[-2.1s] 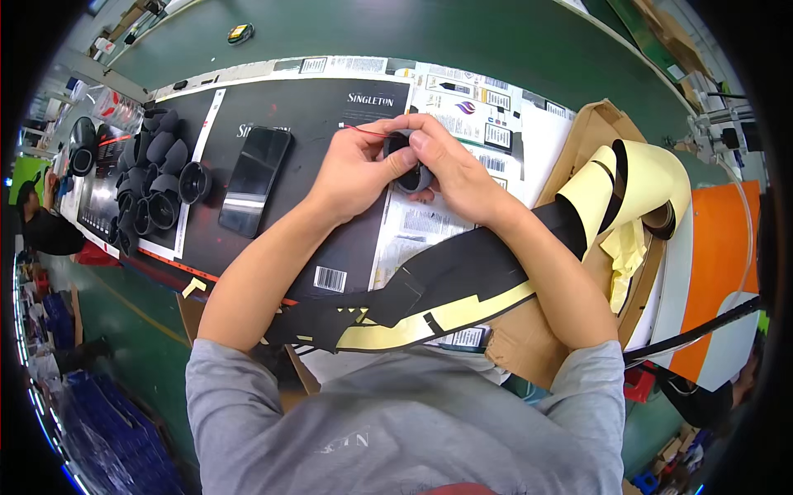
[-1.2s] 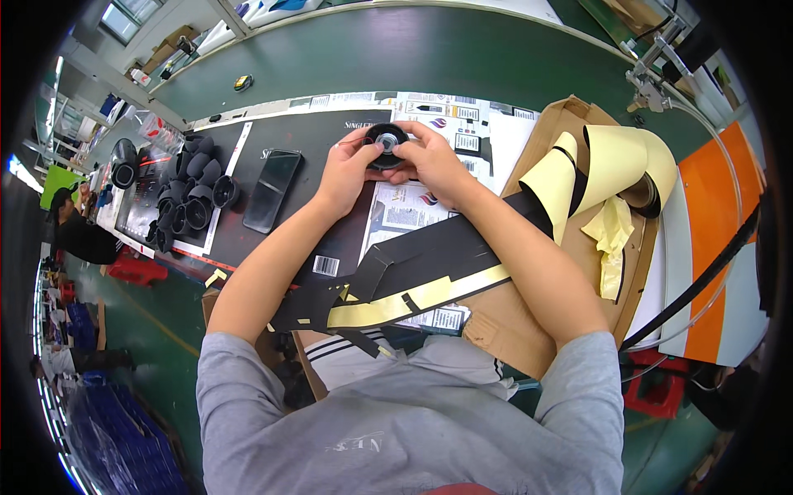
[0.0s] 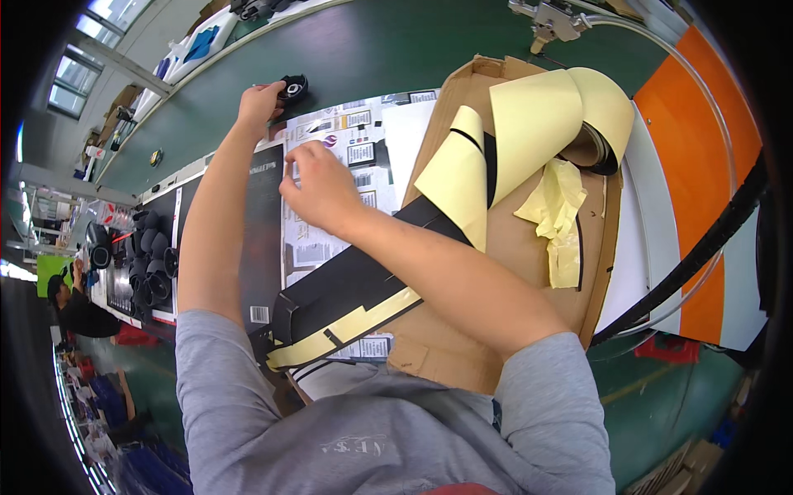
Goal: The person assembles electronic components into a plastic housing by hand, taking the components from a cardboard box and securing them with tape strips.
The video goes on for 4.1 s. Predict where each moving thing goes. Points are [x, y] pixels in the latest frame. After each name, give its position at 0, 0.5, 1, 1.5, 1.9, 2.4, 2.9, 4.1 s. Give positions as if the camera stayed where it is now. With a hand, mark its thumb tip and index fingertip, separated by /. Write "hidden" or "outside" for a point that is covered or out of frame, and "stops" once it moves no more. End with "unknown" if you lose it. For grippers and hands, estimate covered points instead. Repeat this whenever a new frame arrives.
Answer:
black plastic housing with speaker: [292, 89] [275, 86] stops
black plastic cup housing: [157, 286] [157, 286] [157, 286] [157, 286] [161, 280] [271, 227] [266, 199] [267, 200]
small speaker with red wire: hidden hidden hidden hidden hidden [395, 57] hidden [272, 184]
long black tape sheet with yellow backing: [365, 278] [365, 278] [344, 284] [347, 280] [330, 288] [342, 284] stops
left hand: [283, 84]/[282, 90] [259, 226]/[269, 215] [303, 327]/[303, 311] [186, 257]/[183, 244] [173, 287]/[150, 279] [284, 265]/[257, 203] [238, 181]/[271, 170] [233, 186]/[276, 160]
right hand: [289, 180]/[294, 162] [298, 178]/[303, 169] [380, 287]/[367, 281] [395, 297]/[380, 290] [366, 291]/[359, 278] [262, 216]/[267, 193] [329, 74]/[349, 58] [313, 187]/[314, 169]

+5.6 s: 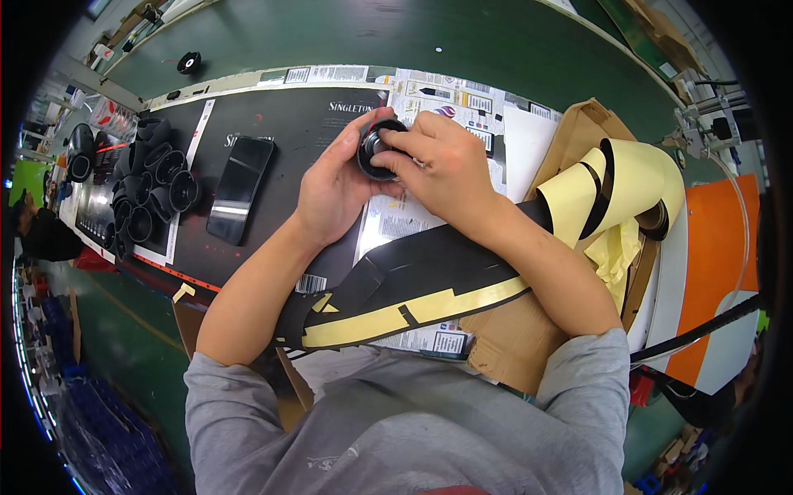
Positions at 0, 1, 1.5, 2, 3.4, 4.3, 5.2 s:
black plastic cup housing: [383, 150] [386, 129] [384, 135] [395, 120] [386, 142] [393, 140] [392, 147]
small speaker with red wire: [387, 147] hidden hidden [408, 135] [368, 163] [374, 150] [382, 141]
left hand: [350, 131]/[388, 115] [378, 149]/[377, 121] [377, 150]/[379, 132] [380, 133]/[375, 114] [389, 137]/[399, 137] [377, 154]/[400, 116] [361, 163]/[377, 114]
right hand: [386, 160]/[389, 145] [379, 148]/[383, 117] [380, 154]/[383, 118] [405, 125]/[396, 100] [490, 286]/[493, 276] [399, 125]/[428, 127] [410, 117]/[389, 133]

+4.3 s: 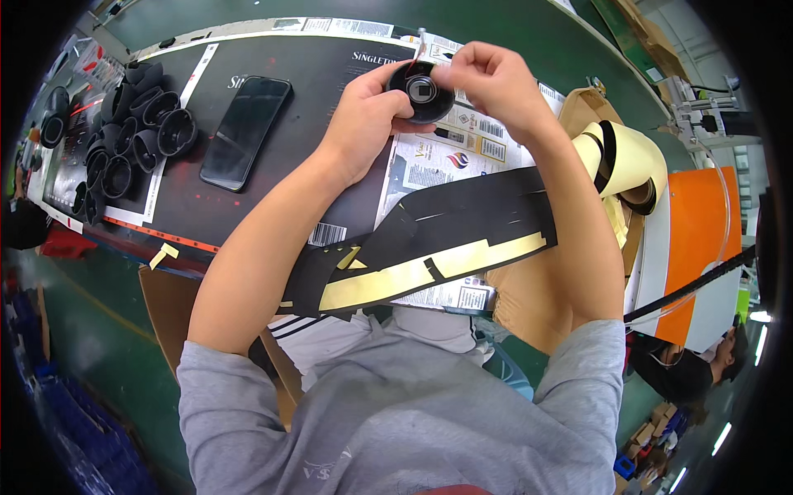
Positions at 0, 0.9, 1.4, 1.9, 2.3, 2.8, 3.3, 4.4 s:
black plastic cup housing: [421, 93] [433, 82] [444, 82] [423, 89] [424, 89] [449, 79] [466, 75] [439, 75]
small speaker with red wire: [423, 90] [416, 102] [435, 93] hidden hidden hidden [437, 81] hidden
left hand: [406, 103]/[427, 72] [394, 107]/[404, 67] [420, 107]/[422, 84] [422, 109]/[422, 100] [417, 108]/[426, 103] [413, 99]/[422, 85] [391, 97]/[398, 85] [342, 43]/[417, 64]
right hand: [432, 78]/[453, 87] [440, 73]/[413, 88] [455, 58]/[422, 79] [427, 76]/[410, 81] [424, 77]/[412, 83] [420, 66]/[406, 70] [451, 63]/[426, 62] [383, 121]/[394, 66]

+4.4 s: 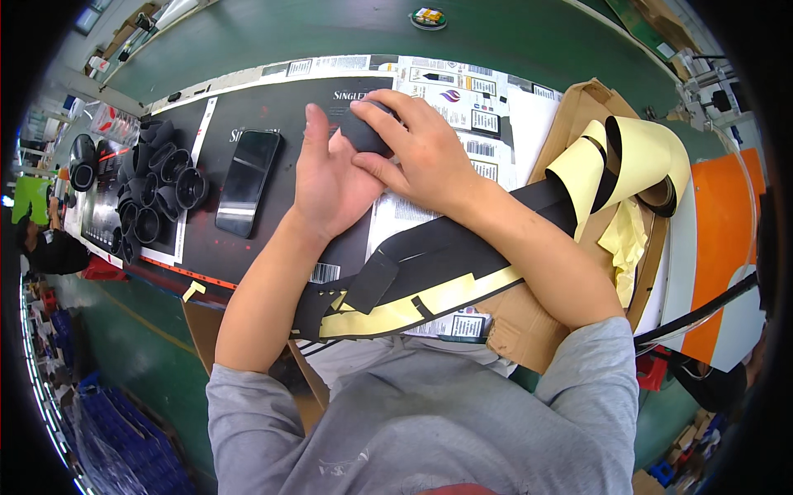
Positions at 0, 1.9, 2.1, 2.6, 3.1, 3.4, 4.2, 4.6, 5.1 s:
black plastic cup housing: [369, 129] [471, 24] [427, 17] [265, 27] stops
black plastic cup housing: [191, 188] [191, 188] [191, 188] [198, 181] [339, 123] [331, 118] stops
small speaker with red wire: hidden hidden hidden hidden [570, 63] [539, 78] [411, 154] [409, 157] [367, 155]
left hand: [302, 99]/[391, 96] [428, 132]/[438, 127] [419, 135]/[431, 134] [403, 134]/[415, 126] [406, 166]/[413, 163] [409, 158]/[420, 157] [402, 144]/[403, 127] [384, 123]/[395, 129] [345, 112]/[358, 119]
right hand: [364, 161]/[360, 107] [484, 19]/[495, 11] [354, 17]/[364, 14] [216, 166]/[224, 157] [354, 113]/[378, 107] [556, 64]/[555, 56] [425, 133]/[419, 133] [432, 167]/[424, 147] [405, 152]/[396, 131]

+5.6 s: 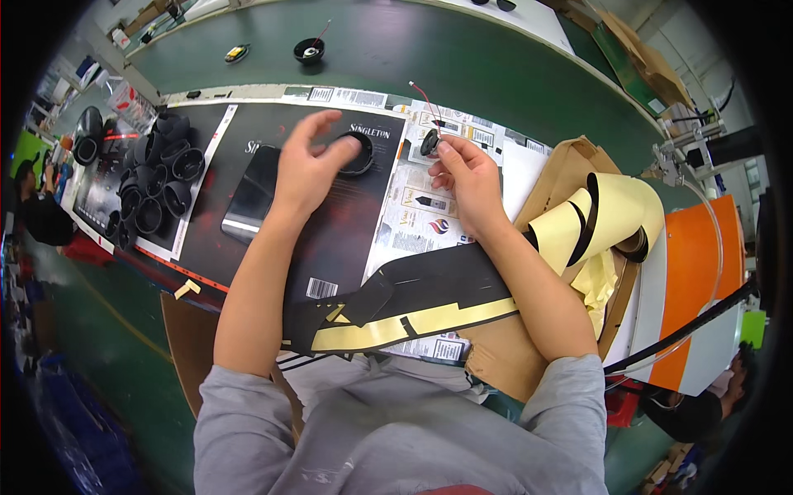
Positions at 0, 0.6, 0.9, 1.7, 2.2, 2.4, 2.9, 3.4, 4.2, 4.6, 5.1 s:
black plastic cup housing: [353, 153] [388, 187] [363, 156] [367, 162] [375, 180] [379, 183] [381, 188] [397, 171] [408, 171] [405, 173] [405, 179]
small speaker with red wire: [430, 144] [433, 153] [429, 155] [405, 181] [400, 184] [401, 184] [406, 186] [410, 170] hidden hidden hidden
left hand: [349, 144]/[338, 114] [405, 220]/[391, 156] [334, 136]/[372, 140] [341, 137]/[387, 138] [354, 138]/[399, 160] [359, 143]/[402, 164] [364, 145]/[405, 167] [376, 144]/[381, 146] [401, 185]/[408, 169] [398, 187]/[405, 172] [399, 192]/[406, 177]
right hand: [439, 147]/[430, 142] [418, 154]/[404, 146] [410, 160]/[399, 147] [394, 201]/[398, 173] [388, 200]/[399, 177] [384, 202]/[398, 183] [385, 196]/[399, 182] [395, 164]/[397, 149] [402, 178]/[405, 150] [402, 181]/[406, 151] [404, 187]/[408, 157]

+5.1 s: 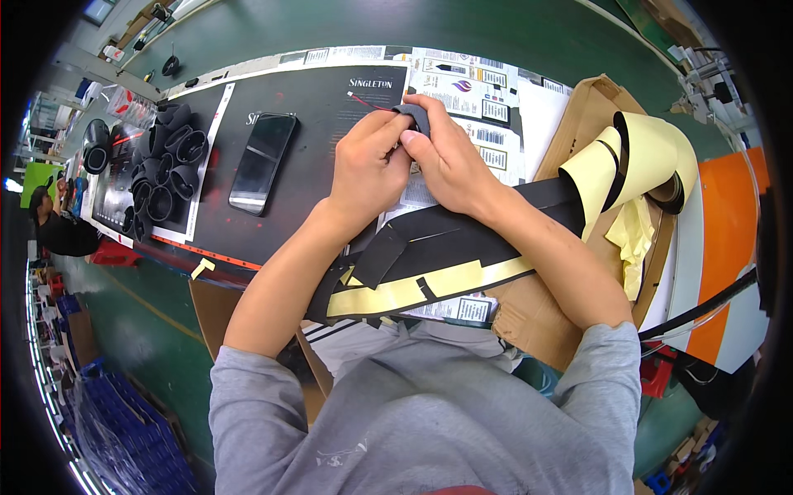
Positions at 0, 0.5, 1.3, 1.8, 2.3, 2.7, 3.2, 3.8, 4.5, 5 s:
black plastic cup housing: [411, 126] [422, 112] [404, 129] [379, 120] [377, 115] [379, 114] [383, 116] [388, 120] [436, 154] [429, 160]
small speaker with red wire: hidden [422, 109] [405, 123] [382, 116] [378, 110] [381, 109] [385, 111] [390, 114] [432, 150] [429, 154]
left hand: [407, 140]/[412, 123] [390, 119]/[387, 86] [415, 130]/[402, 109] [393, 113]/[397, 109] stops
right hand: [409, 133]/[412, 103] [428, 105]/[413, 87] [413, 116]/[394, 103] [457, 262]/[457, 257] [444, 271]/[424, 274] [447, 264]/[422, 274] [447, 276]/[417, 275] [421, 229]/[418, 227] [444, 159]/[444, 145] [433, 159]/[435, 137]

